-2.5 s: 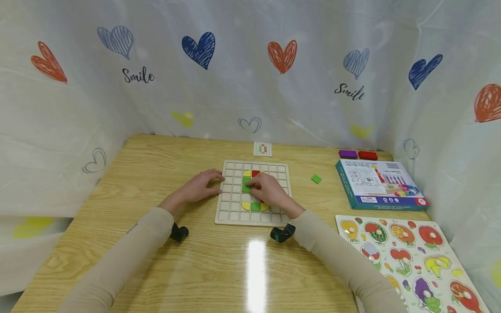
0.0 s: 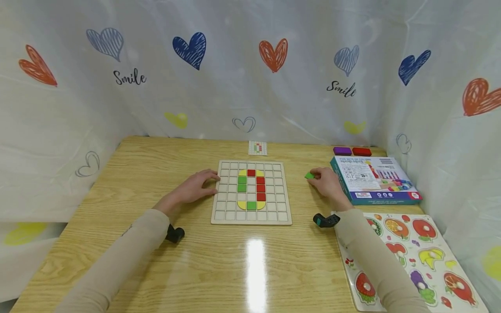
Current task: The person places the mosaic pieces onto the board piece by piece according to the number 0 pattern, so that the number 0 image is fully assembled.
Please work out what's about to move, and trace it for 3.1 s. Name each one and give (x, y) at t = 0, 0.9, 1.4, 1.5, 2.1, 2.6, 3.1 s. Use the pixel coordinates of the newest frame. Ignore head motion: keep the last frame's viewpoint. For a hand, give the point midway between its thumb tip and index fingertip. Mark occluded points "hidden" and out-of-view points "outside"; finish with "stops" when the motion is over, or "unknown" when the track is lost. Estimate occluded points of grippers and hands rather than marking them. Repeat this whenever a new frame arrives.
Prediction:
green square mosaic tile: (309, 177) (306, 178) (285, 177) (279, 178) (250, 194) (243, 196) (241, 196)
right hand: (308, 176) (305, 177) (284, 177) (279, 179) (249, 194) (242, 197) (242, 197)

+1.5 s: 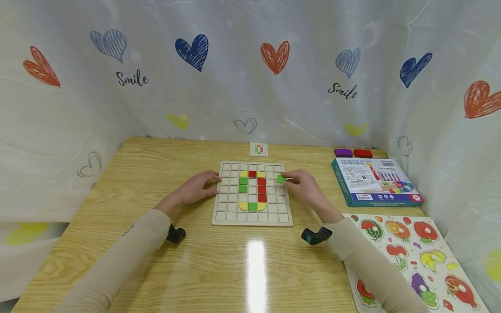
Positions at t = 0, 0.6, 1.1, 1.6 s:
green square mosaic tile: (280, 179) (251, 195) (244, 197) (243, 197)
right hand: (280, 180) (250, 195) (243, 198) (243, 198)

